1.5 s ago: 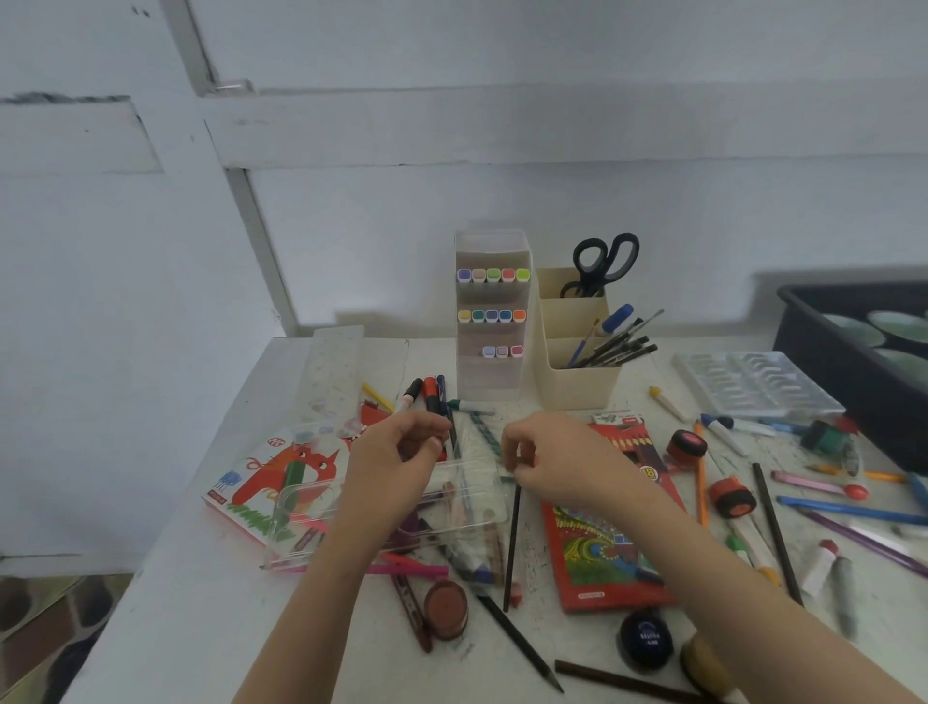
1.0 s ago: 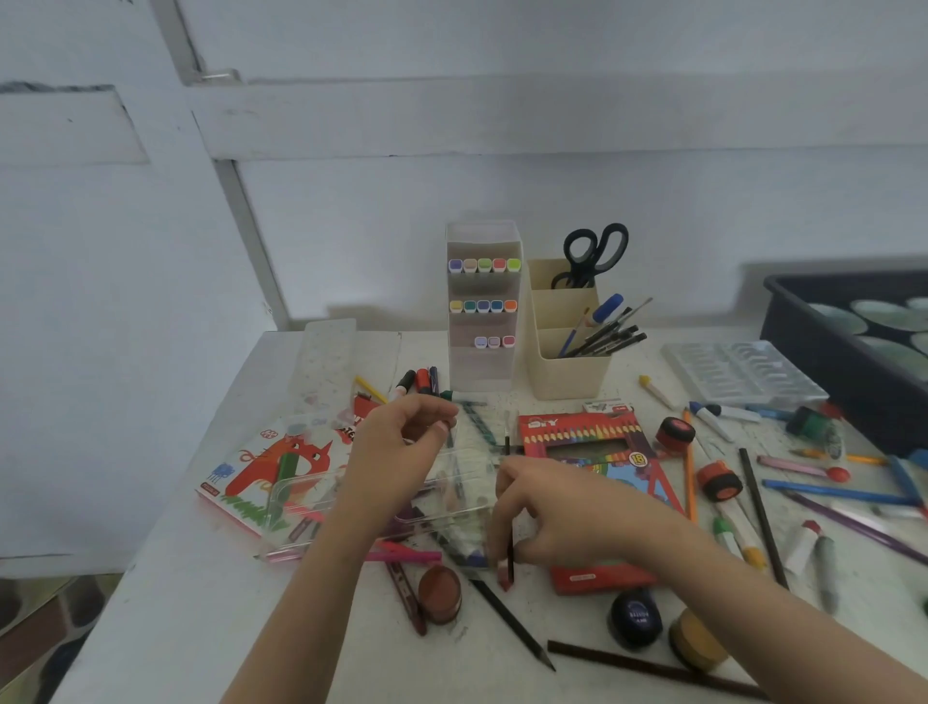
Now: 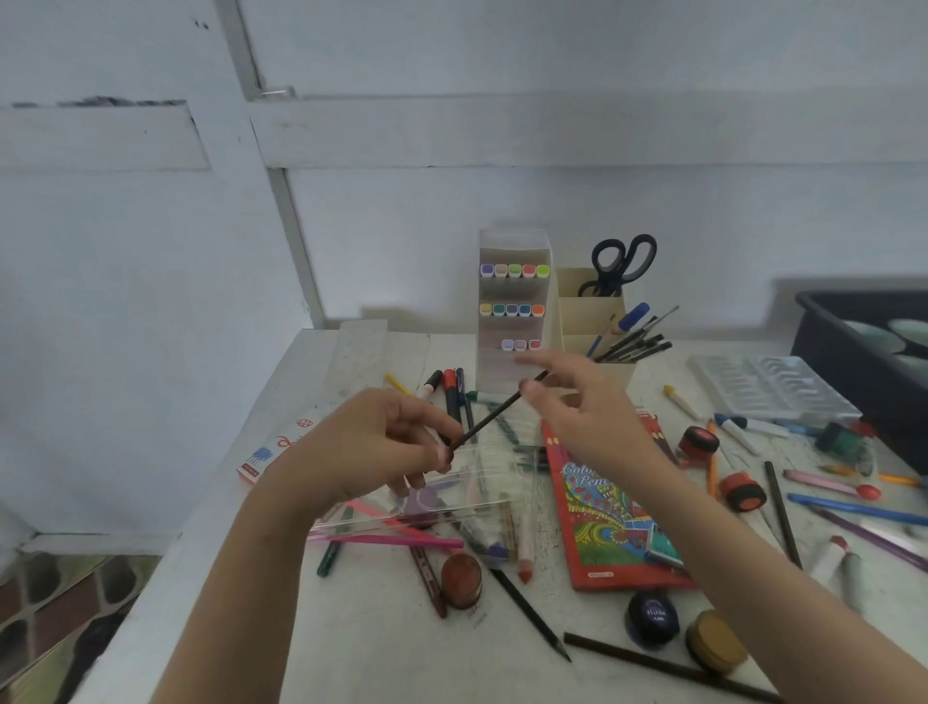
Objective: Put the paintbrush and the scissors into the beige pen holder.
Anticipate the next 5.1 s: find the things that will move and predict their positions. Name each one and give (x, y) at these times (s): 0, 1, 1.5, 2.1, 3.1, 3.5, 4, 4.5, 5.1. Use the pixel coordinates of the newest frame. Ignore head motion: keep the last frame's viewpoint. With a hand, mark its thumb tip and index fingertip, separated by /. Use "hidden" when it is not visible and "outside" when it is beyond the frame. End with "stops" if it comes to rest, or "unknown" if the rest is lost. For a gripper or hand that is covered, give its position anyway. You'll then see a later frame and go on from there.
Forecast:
thin black paintbrush: (496, 412) (605, 314) (604, 321) (597, 331) (602, 341) (602, 341) hidden hidden hidden
white marker with black cap: (428, 389) (428, 389) (428, 389) (428, 389) (421, 383) (418, 345) (551, 238) (598, 257) hidden
black marker with red cap: (452, 398) (452, 398) (452, 398) (452, 398) (444, 392) (459, 377) (632, 235) (624, 297) (610, 321)
left hand: (440, 455)/(465, 435) (433, 403)/(447, 389) (374, 392)/(397, 382) (382, 394)/(407, 386) (426, 381)/(411, 387) (430, 328)/(422, 298) (555, 244)/(544, 155) (601, 257)/(615, 217) (599, 279)/(612, 264)
right hand: (518, 379)/(506, 354) (617, 257)/(623, 258) (643, 259)/(629, 270) (630, 269)/(623, 298) (442, 391)/(446, 382) (436, 380)/(445, 311) (638, 212)/(668, 166) (626, 277)/(617, 277) (670, 282)/(655, 267)

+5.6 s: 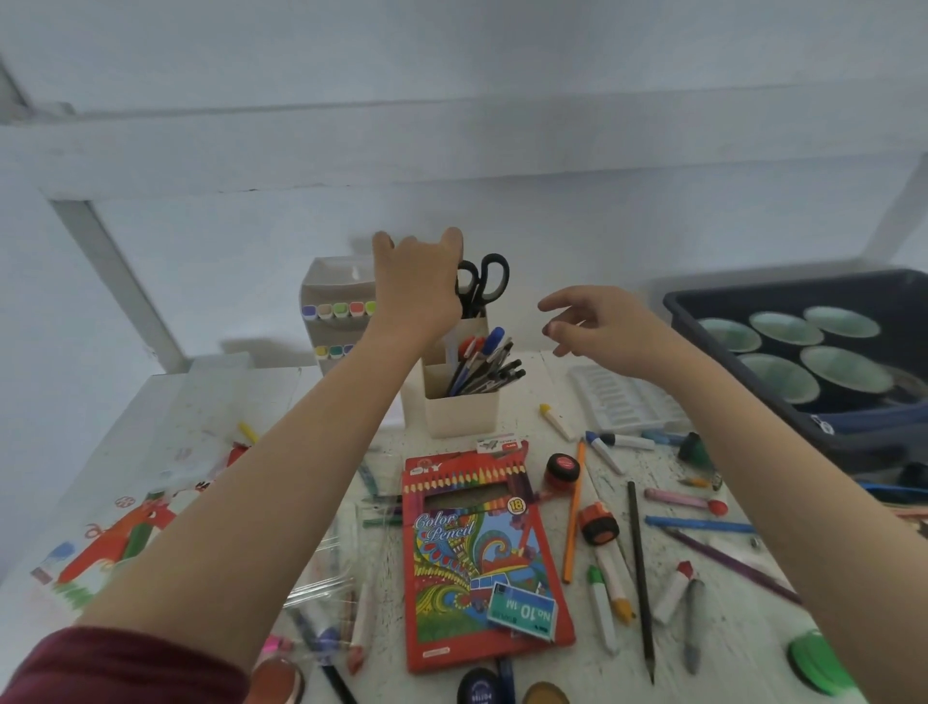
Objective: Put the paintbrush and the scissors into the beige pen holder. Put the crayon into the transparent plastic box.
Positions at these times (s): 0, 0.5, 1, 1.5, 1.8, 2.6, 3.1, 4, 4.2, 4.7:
transparent plastic box: (319, 573) (319, 573) (319, 573) (319, 573) (302, 559) (189, 540) (172, 549) (144, 553) (145, 536) (145, 536)
clear ridged plastic tray: (330, 551) (330, 551) (330, 551) (330, 551) (330, 548) (334, 569) (359, 564) (361, 561) (359, 562) (374, 547)
left hand: (442, 279)/(451, 252) (454, 329)/(458, 326) (426, 324)/(449, 266) (215, 457)/(230, 420) (224, 642)/(248, 511) (69, 652)/(45, 558) (97, 662)/(38, 577) (14, 609)/(26, 571) (29, 600)/(47, 555) (204, 537)/(223, 504)
right hand: (546, 321)/(533, 307) (531, 338)/(518, 322) (498, 324)/(481, 304) (335, 412)/(319, 384) (305, 514)/(292, 466) (282, 574)/(294, 502) (320, 591)/(303, 536) (327, 556)/(313, 505) (346, 549)/(329, 506) (469, 544)/(454, 506)

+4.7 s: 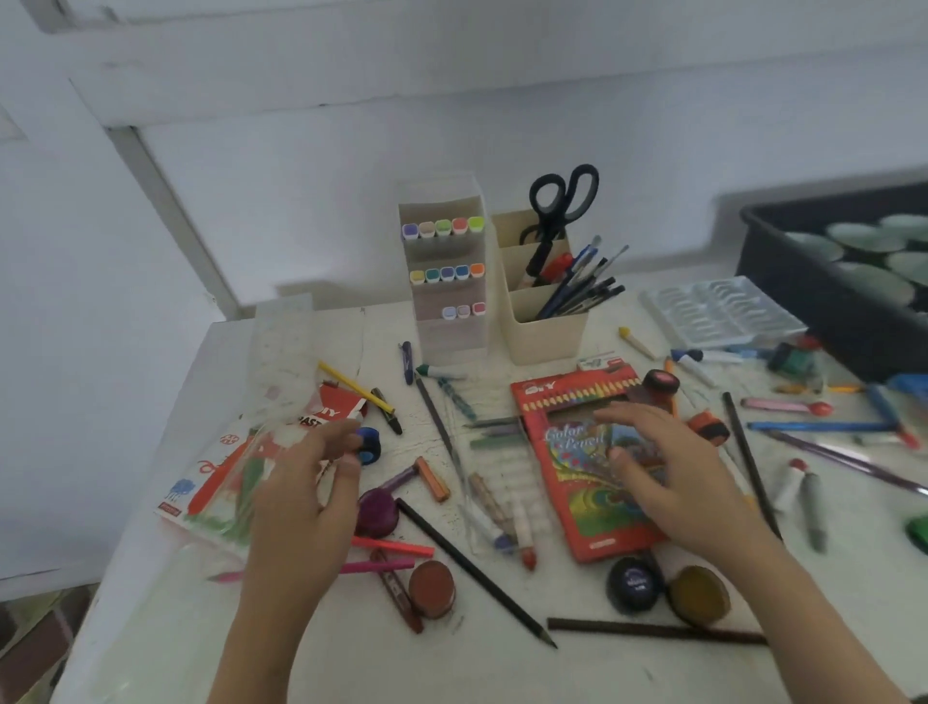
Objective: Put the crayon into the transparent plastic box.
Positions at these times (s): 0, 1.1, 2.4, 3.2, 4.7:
white slotted crayon tray: (721, 314) (721, 314) (721, 314) (721, 314) (771, 416)
left hand: (348, 455)/(363, 422) (743, 462)/(680, 388) (662, 454)/(628, 391) (676, 438)/(634, 385) (733, 400)/(731, 373)
right hand: (603, 450)/(588, 415) (841, 456)/(826, 395) (921, 419)/(886, 391) (851, 406)/(819, 387) outside/(904, 457)

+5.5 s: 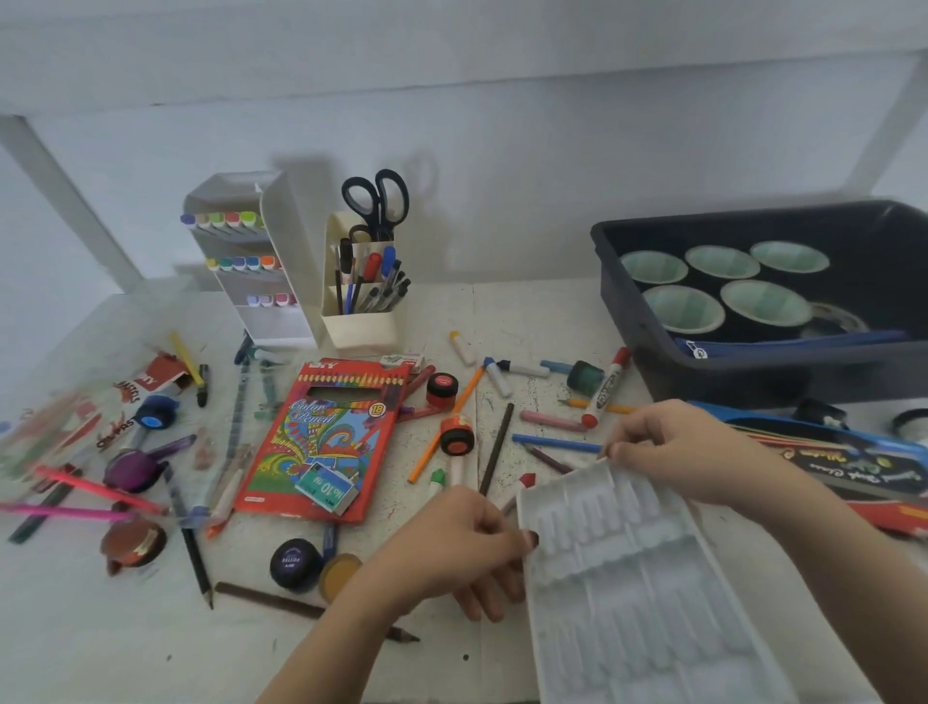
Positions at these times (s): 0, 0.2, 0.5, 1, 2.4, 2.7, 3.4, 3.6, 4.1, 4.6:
white slotted crayon tray: (638, 595) (650, 600) (651, 611) (541, 579) (535, 546) (535, 546) (535, 546) (518, 558) (514, 564) (504, 561)
gray crayon: (517, 517) (517, 517) (517, 517) hidden (443, 460) (472, 435) (582, 452) (596, 433) (564, 492) (552, 502)
left hand: (535, 532)/(527, 567) (536, 547)/(532, 585) (537, 566)/(531, 602) (458, 510)/(455, 540) (435, 463)/(428, 464) (453, 442)/(454, 442) (473, 460)/(436, 477) (439, 486)/(426, 493) (431, 490)/(419, 495) (428, 484)/(419, 487)
right hand: (598, 445)/(597, 463) (609, 451)/(611, 473) (610, 469)/(610, 487) (559, 461)/(544, 462) (580, 394)/(572, 391) (569, 396)/(561, 393) (581, 460)/(590, 470) (590, 439)/(602, 452) (548, 475)/(554, 466) (535, 464)/(564, 487)

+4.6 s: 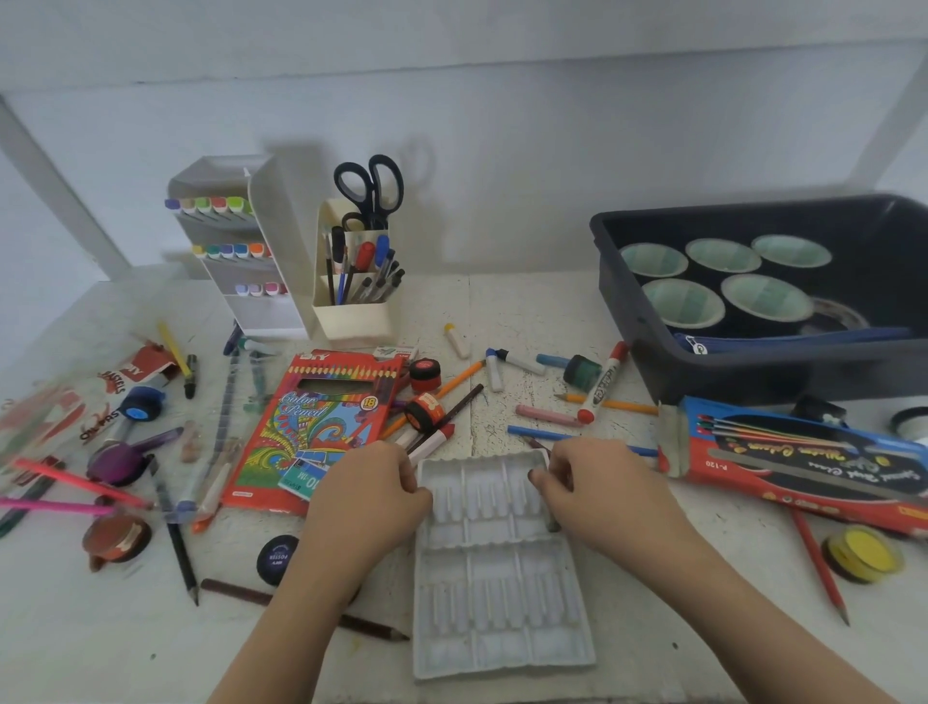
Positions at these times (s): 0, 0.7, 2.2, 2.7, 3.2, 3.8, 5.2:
light blue crayon: (552, 360) (552, 360) (518, 446) (531, 510) (531, 484) (517, 495) (517, 495)
red color pencil box: (316, 428) (316, 428) (316, 428) (316, 428) (316, 428) (316, 428) (282, 365)
left hand: (420, 480)/(412, 482) (429, 462)/(411, 478) (431, 459)/(426, 477) (450, 456)/(446, 470) (452, 473)/(448, 479) (424, 452)/(424, 452) (256, 408)/(272, 360)
right hand: (530, 460)/(559, 484) (531, 422)/(573, 448) (526, 464)/(525, 454) (528, 529)/(531, 516) (526, 533)/(521, 508) (510, 485)/(500, 438) (460, 373)/(454, 357)

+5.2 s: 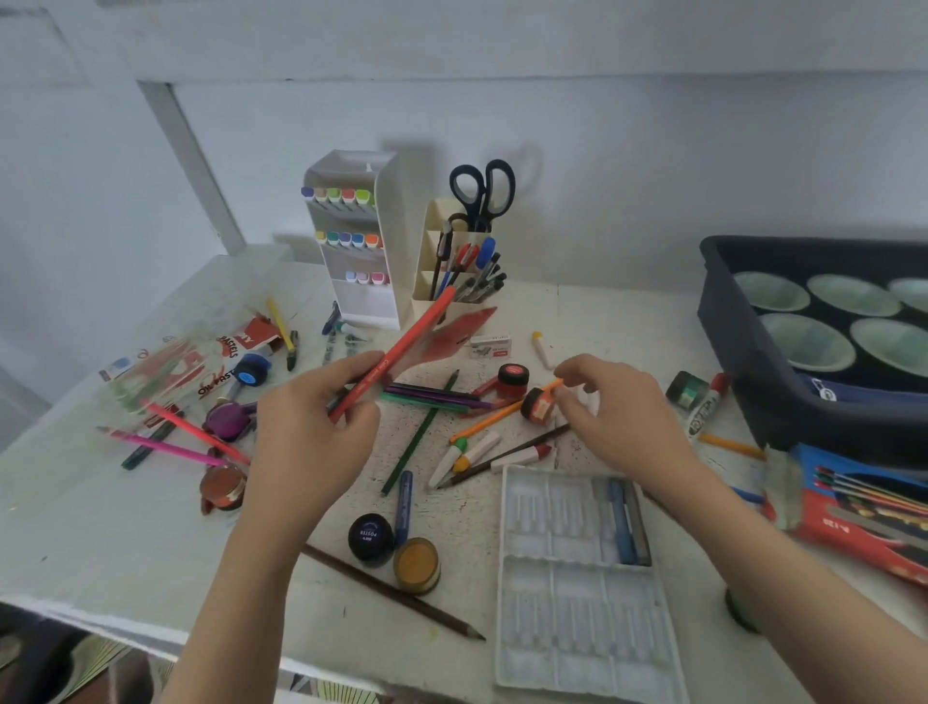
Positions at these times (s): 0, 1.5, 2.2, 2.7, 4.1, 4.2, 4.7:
dark blue crayon: (403, 508) (403, 508) (403, 508) (426, 493) (600, 523) stops
red color pencil box: (399, 353) (582, 337) (584, 350) stops
left hand: (370, 390)/(389, 347) (390, 368)/(394, 358) (290, 404)/(312, 386) (302, 407)/(322, 390) (527, 473)/(549, 452) (524, 481)/(544, 452) (510, 471)/(537, 453)
right hand: (556, 384)/(550, 367) (616, 350)/(611, 356) (407, 448)/(444, 482) (407, 469)/(435, 490) (582, 556)/(588, 515) (586, 549)/(588, 520) (588, 542)/(578, 491)

